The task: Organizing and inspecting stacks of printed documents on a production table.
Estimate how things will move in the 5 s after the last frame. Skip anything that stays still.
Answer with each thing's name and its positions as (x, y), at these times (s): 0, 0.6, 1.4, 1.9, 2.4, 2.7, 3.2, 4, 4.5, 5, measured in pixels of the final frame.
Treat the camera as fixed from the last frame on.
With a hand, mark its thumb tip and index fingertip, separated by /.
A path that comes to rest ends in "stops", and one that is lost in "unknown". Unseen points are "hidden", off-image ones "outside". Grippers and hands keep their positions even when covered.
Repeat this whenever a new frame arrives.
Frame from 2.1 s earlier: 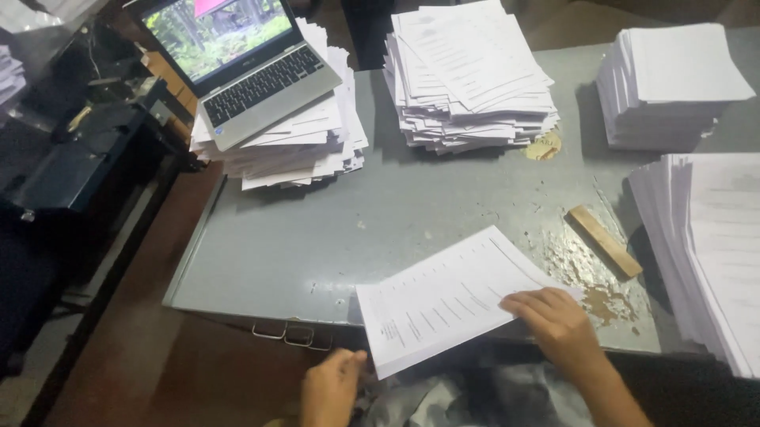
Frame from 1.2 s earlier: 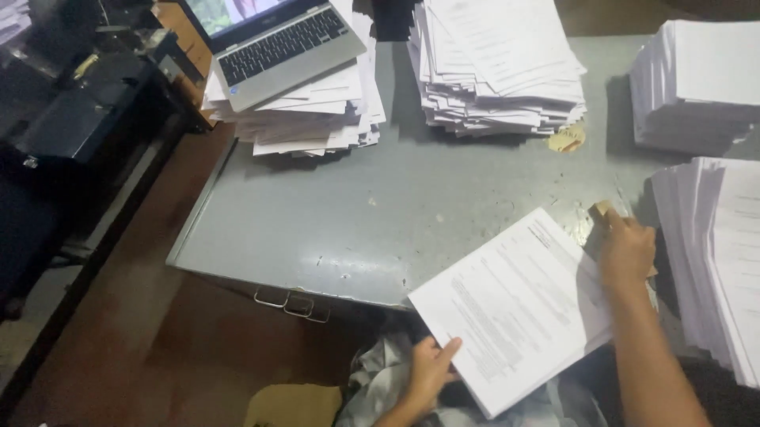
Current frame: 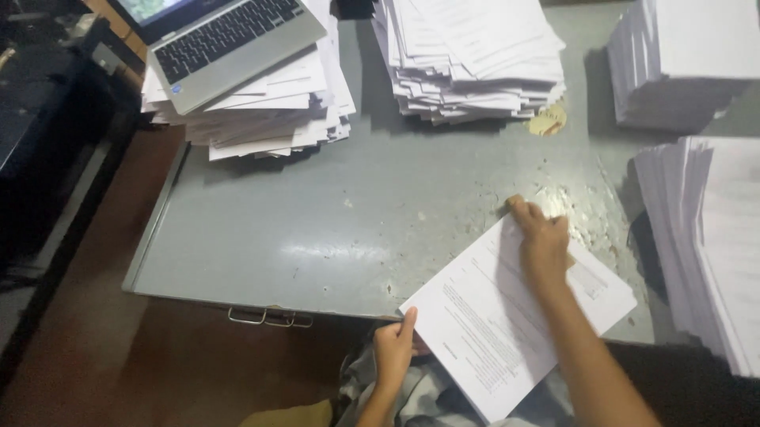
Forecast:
wooden block: (541, 232) (562, 228) (462, 295) (444, 311) (501, 270) (578, 225) (599, 224) stops
sheaf of printed sheets: (513, 314) (517, 309) (521, 311) (521, 309) (522, 315) (519, 313) (486, 310) (467, 328) (478, 308) (477, 307)
left hand: (416, 312)/(417, 344) (417, 309)/(423, 338) (425, 322)/(426, 338) (424, 327)/(426, 338) (425, 326)/(428, 339) (425, 325)/(429, 334) (431, 334)/(425, 331) (366, 335)/(351, 310) (391, 324)/(384, 310) (392, 299)/(387, 281)
right hand: (516, 207)/(499, 217) (535, 202)/(539, 209) (446, 284)/(425, 280) (429, 312)/(407, 297) (474, 246)/(468, 259) (550, 200)/(561, 211) (617, 278)/(576, 297) (541, 367)/(539, 327) (553, 338)/(552, 332) (548, 305)/(551, 278)

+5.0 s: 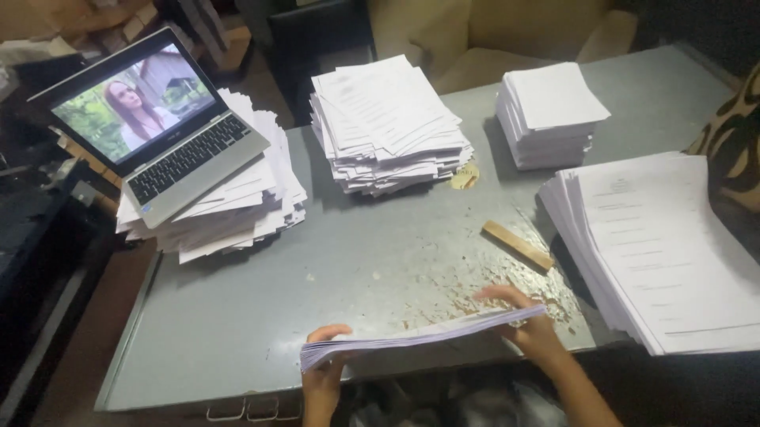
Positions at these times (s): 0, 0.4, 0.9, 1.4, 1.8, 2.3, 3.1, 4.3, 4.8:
sheaf of printed sheets: (425, 338) (421, 331) (424, 325) (446, 359) (444, 366) (443, 360) (467, 332) (679, 253) (677, 252)
left hand: (348, 347)/(344, 334) (355, 346)/(344, 335) (370, 350)/(355, 341) (375, 412)/(379, 393) (367, 400)/(371, 389) (349, 390)/(343, 366) (333, 355)/(344, 342) (367, 333)/(376, 326) (367, 334)/(377, 327)
right hand: (485, 323)/(482, 298) (487, 322)/(488, 309) (489, 327)/(485, 314) (512, 390)/(505, 384) (515, 418)/(499, 399) (502, 416)/(501, 398) (547, 403)/(530, 386) (676, 333)/(673, 321) (676, 330)/(670, 327)

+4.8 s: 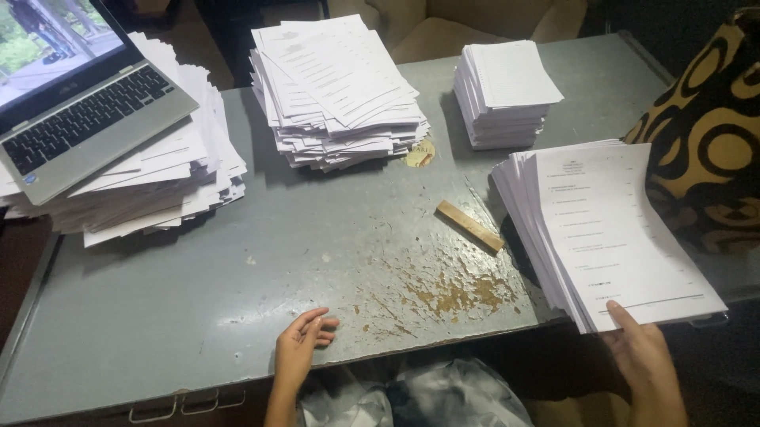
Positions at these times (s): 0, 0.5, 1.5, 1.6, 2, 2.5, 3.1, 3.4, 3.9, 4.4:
left hand: (318, 319)/(329, 311) (318, 320)/(328, 312) (321, 323)/(332, 314) (321, 322)/(332, 313) (321, 323)/(332, 314) (320, 323)/(330, 314) (322, 322)/(332, 314) (322, 321)/(332, 314) (370, 308)/(379, 303) (518, 306)/(525, 296)
right hand: (612, 305)/(605, 301) (628, 301)/(608, 290) (623, 312)/(608, 327) (622, 312)/(608, 326) (620, 313)/(609, 327) (626, 313)/(631, 341) (624, 315)/(619, 351) (605, 307)/(617, 302) (583, 302)/(587, 292) (600, 296)/(594, 290)

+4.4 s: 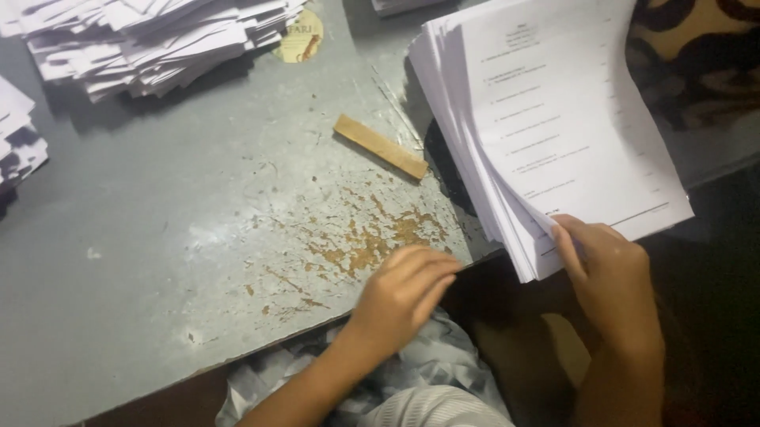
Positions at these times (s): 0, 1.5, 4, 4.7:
sheaf of printed sheets: outside outside (283, 377) (286, 289)
left hand: (449, 280)/(457, 266) (202, 318)/(201, 312) (233, 389)/(223, 362) (189, 323)/(169, 309)
right hand: (559, 234)/(552, 222) (226, 127)/(208, 75) (425, 267)/(424, 279) (433, 184)/(436, 160)

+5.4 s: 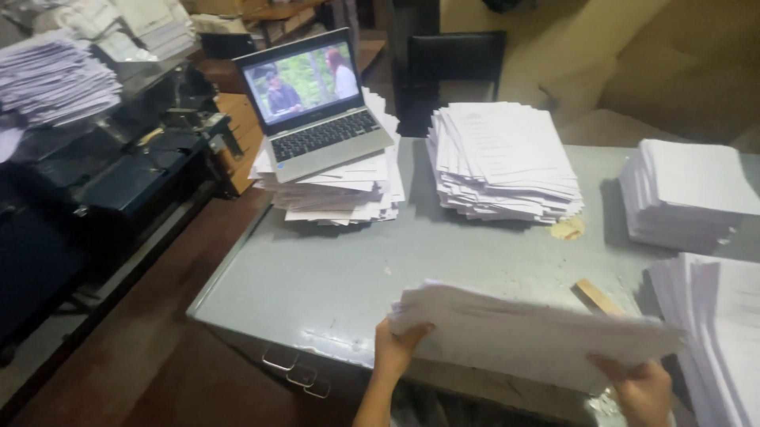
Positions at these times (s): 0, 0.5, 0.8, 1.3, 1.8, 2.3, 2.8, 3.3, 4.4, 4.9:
sheaf of printed sheets: (528, 334) (523, 337) (524, 337) (517, 336) (518, 341) (514, 342) (515, 342) (509, 340) (518, 343) (520, 336)
left hand: (432, 324)/(422, 317) (440, 340)/(407, 287) (432, 326)/(415, 319) (433, 346)/(415, 327) (437, 344)/(419, 319) (434, 337)/(413, 314) (424, 333)/(415, 324) (433, 337)/(415, 322) (429, 342)/(419, 328) (430, 342)/(421, 322)
right hand: (594, 358)/(608, 350) (590, 363)/(625, 311) (589, 352)/(599, 344) (586, 360)/(646, 309) (502, 344)/(476, 299) (697, 380)/(739, 369) (579, 356)/(594, 355) (584, 355)/(643, 320) (568, 368)/(587, 331) (560, 377)/(577, 363)

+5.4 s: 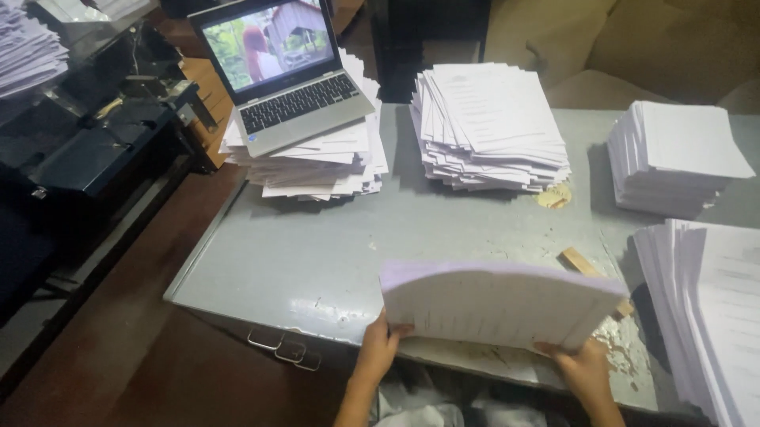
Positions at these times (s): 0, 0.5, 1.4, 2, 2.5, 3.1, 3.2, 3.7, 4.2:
sheaf of printed sheets: (499, 305) (461, 295) (469, 305) (474, 307) (475, 305) (475, 305) (474, 305) (473, 302) (473, 297)
left hand: (406, 328)/(401, 304) (396, 319)/(400, 319) (406, 324)/(419, 319) (454, 353)/(449, 348) (455, 351)/(450, 348) (453, 351)/(448, 351) (452, 351)/(447, 350) (438, 348)/(445, 358) (263, 343)/(266, 351)
right hand: (538, 346)/(550, 334) (546, 318)/(551, 300) (466, 355)/(458, 333) (464, 356)/(456, 340) (463, 353)/(455, 338) (462, 353)/(455, 340) (463, 354)/(455, 340) (466, 365)/(449, 334) (471, 362)/(437, 331)

